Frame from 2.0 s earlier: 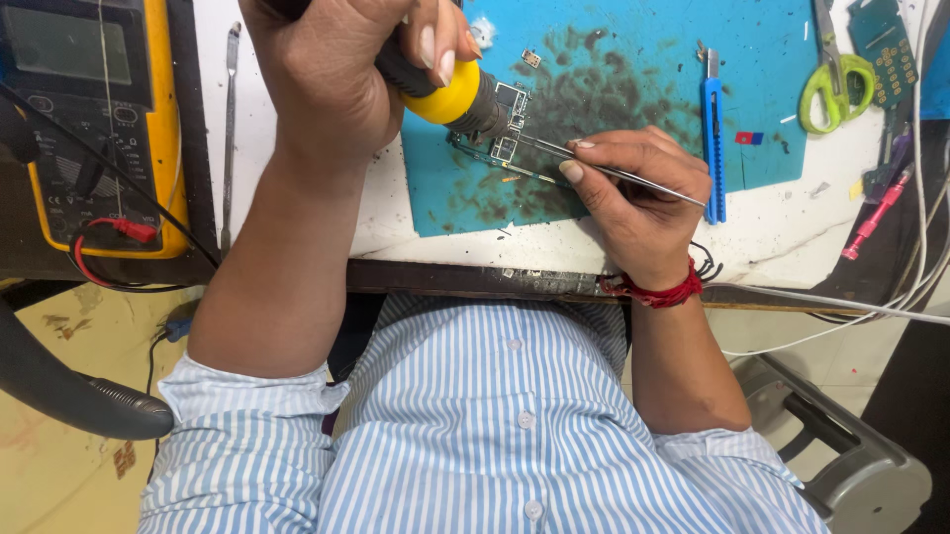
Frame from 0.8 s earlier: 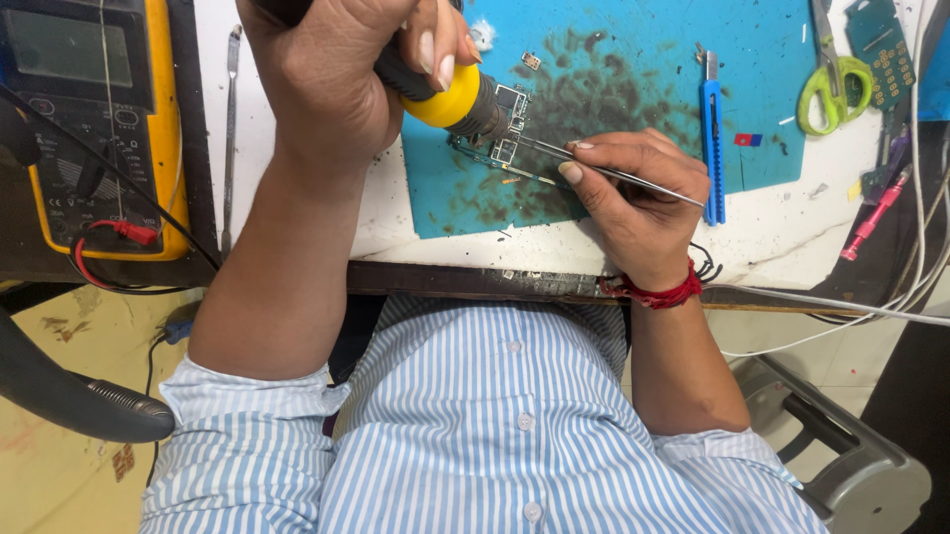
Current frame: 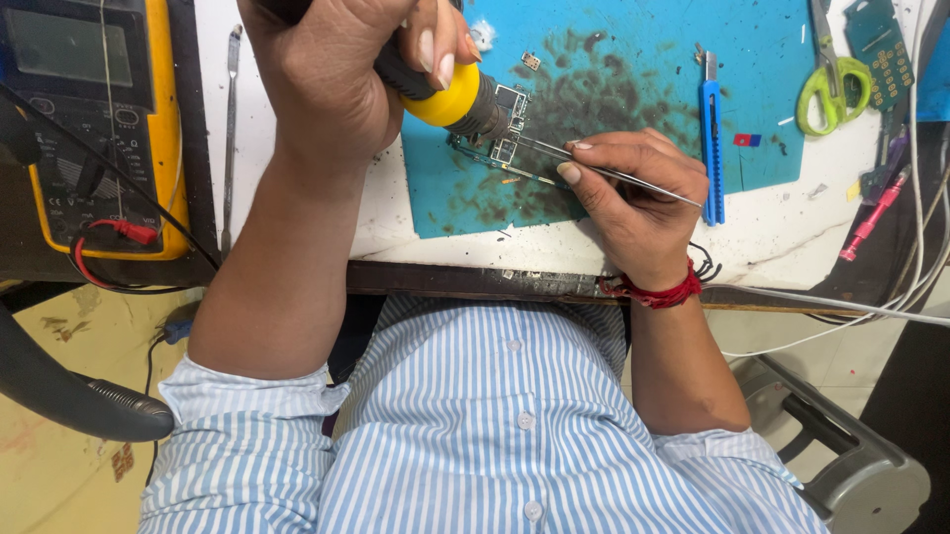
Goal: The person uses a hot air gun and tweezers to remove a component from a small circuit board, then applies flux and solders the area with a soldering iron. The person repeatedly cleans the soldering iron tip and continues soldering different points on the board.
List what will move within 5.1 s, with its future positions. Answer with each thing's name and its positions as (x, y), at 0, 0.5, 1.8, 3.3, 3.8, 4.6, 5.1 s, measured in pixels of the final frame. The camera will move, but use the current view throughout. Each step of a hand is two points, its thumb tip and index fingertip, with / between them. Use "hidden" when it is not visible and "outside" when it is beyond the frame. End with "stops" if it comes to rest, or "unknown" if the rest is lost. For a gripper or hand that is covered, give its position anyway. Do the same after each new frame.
black and yellow hot air gun: (430, 83) (432, 82) (428, 80) (428, 50) (428, 50) (412, 43) (337, 122)
metal tweezers: (610, 171) (610, 170) (632, 160) (684, 150) (678, 149) (686, 134) (673, 123)
left hand: outside/(420, 36) outside/(417, 35) outside/(413, 29) outside/(322, 18) outside/(320, 18) outside/(298, 21) (22, 136)/(187, 125)
right hand: (564, 171)/(580, 153) (565, 171)/(580, 150) (591, 154)/(605, 137) (668, 151)/(686, 129) (660, 150)/(679, 132) (652, 127)/(672, 105) (635, 113)/(652, 92)

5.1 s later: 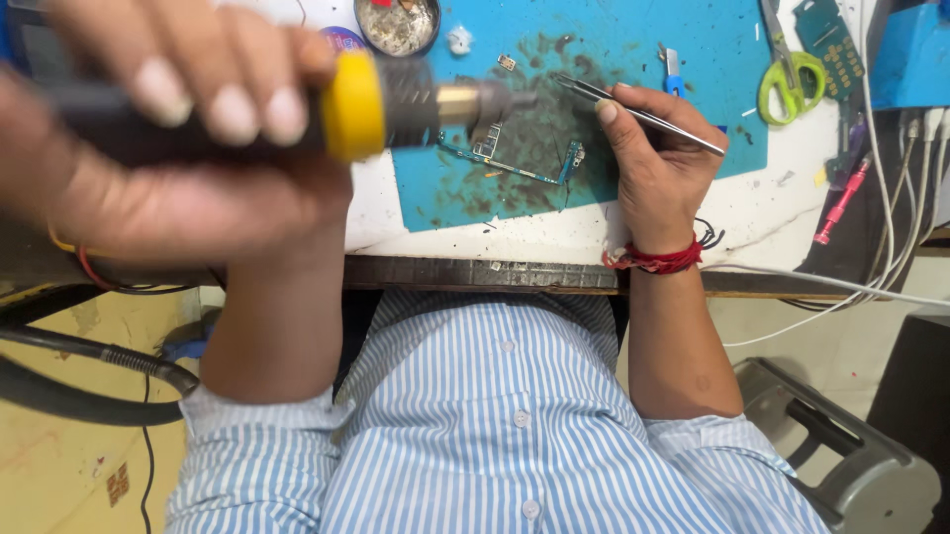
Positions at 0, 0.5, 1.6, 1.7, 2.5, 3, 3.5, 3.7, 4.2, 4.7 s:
metal tweezers: (643, 116) (648, 111) (641, 120) (634, 123) (535, 194) (538, 192) (533, 188) stops
round metal flux tin: (396, 19) (396, 19) (396, 19) (392, 35) (456, 150) stops
left hand: (15, 118)/(174, 110) outside unknown
right hand: (607, 108)/(621, 87) (617, 101)/(636, 78) (616, 118)/(635, 89) (612, 127)/(631, 98) (510, 186)/(518, 174) (511, 187)/(520, 170) (505, 185)/(516, 167) (511, 185)/(521, 165) stops

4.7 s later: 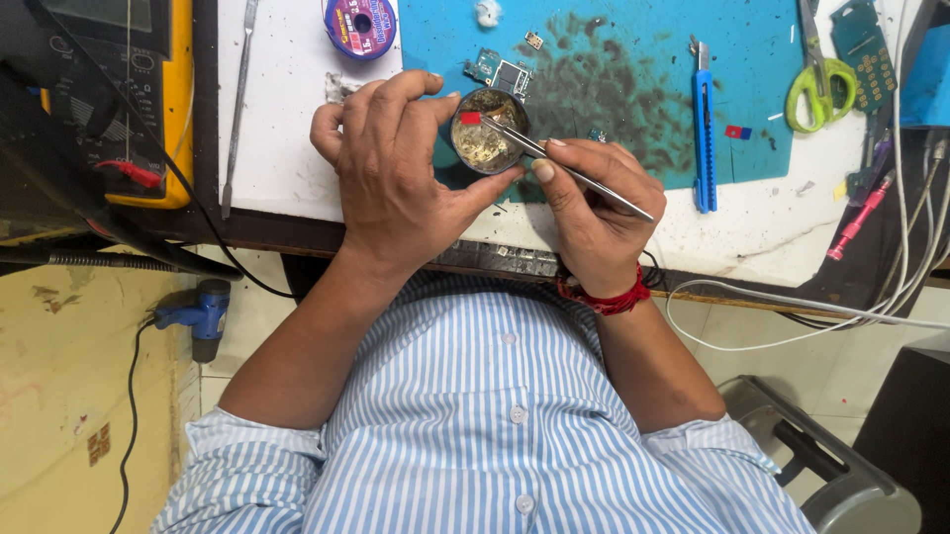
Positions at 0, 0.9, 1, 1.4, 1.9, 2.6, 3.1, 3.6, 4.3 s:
metal tweezers: (567, 169) (571, 164) (574, 165) (586, 167) (579, 176) (569, 173) stops
right hand: (539, 168)/(552, 144) (543, 165)/(556, 141) (547, 165)/(561, 142) (560, 164)/(573, 142) (548, 167)/(559, 154) (537, 170)/(550, 151) (540, 168)/(554, 146) (542, 171)/(555, 150) (544, 167)/(560, 142)

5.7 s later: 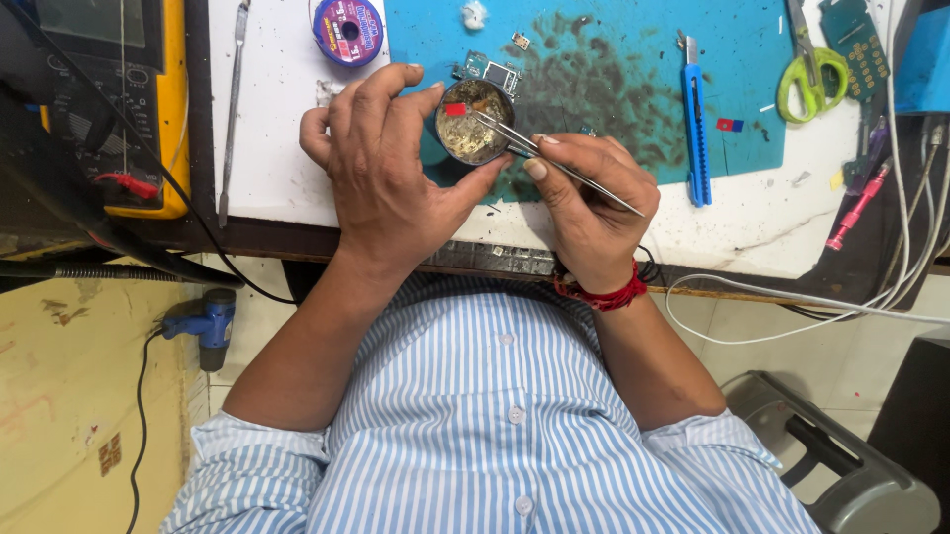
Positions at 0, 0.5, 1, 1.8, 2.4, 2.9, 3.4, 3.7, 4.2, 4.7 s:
metal tweezers: (561, 165) (554, 165) (576, 165) (593, 139) (584, 145) stops
round metal flux tin: (473, 120) (473, 124) (477, 120) (422, 13) (437, 4) stops
left hand: (502, 165)/(436, 90) (503, 167)/(437, 93) (502, 160)/(434, 84) (451, 80)/outside (461, 99)/(425, 48) (480, 157)/(468, 117) stops
right hand: (531, 168)/(546, 143) (524, 166)/(538, 142) (552, 169)/(565, 145) (564, 146)/(576, 124) (556, 150)/(567, 131) stops

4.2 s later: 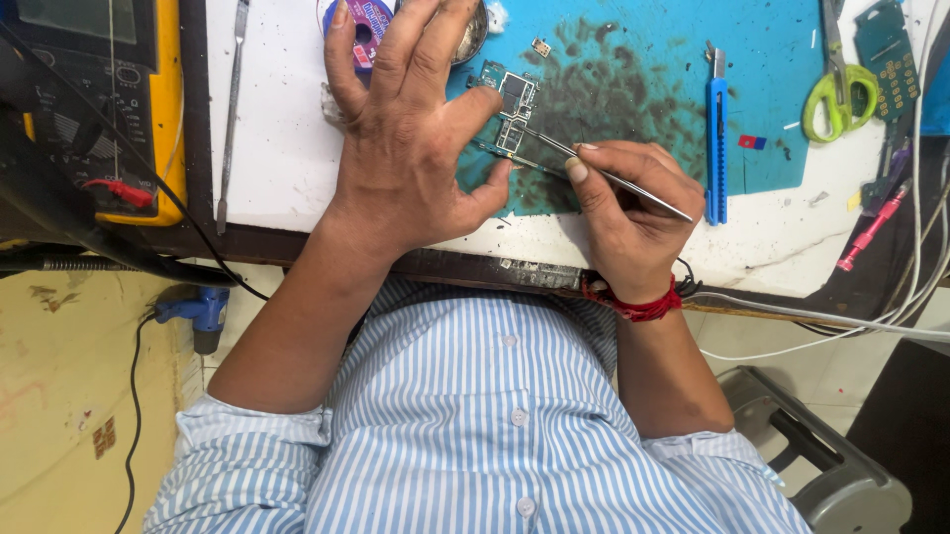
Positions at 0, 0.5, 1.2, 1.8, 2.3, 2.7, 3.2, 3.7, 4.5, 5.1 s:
metal tweezers: (606, 171) (604, 173) (794, 98) (837, 88) stops
corded soldering iron: hidden hidden hidden hidden outside (643, 185) (651, 236) (642, 231) stops
left hand: (489, 166)/(482, 125) (487, 165)/(484, 127) (486, 153)/(478, 126) outside outside (627, 389)/(672, 318) (513, 223)/(506, 205) (518, 194)/(505, 172) stops
right hand: (573, 165)/(584, 150) (571, 165)/(582, 149) (726, 123)/(802, 83) (672, 183)/(703, 168) (642, 195)/(666, 184) (609, 164)/(653, 144) (617, 210)/(628, 189) (589, 204)/(601, 190) (583, 203)/(595, 185) (582, 201)/(594, 183)

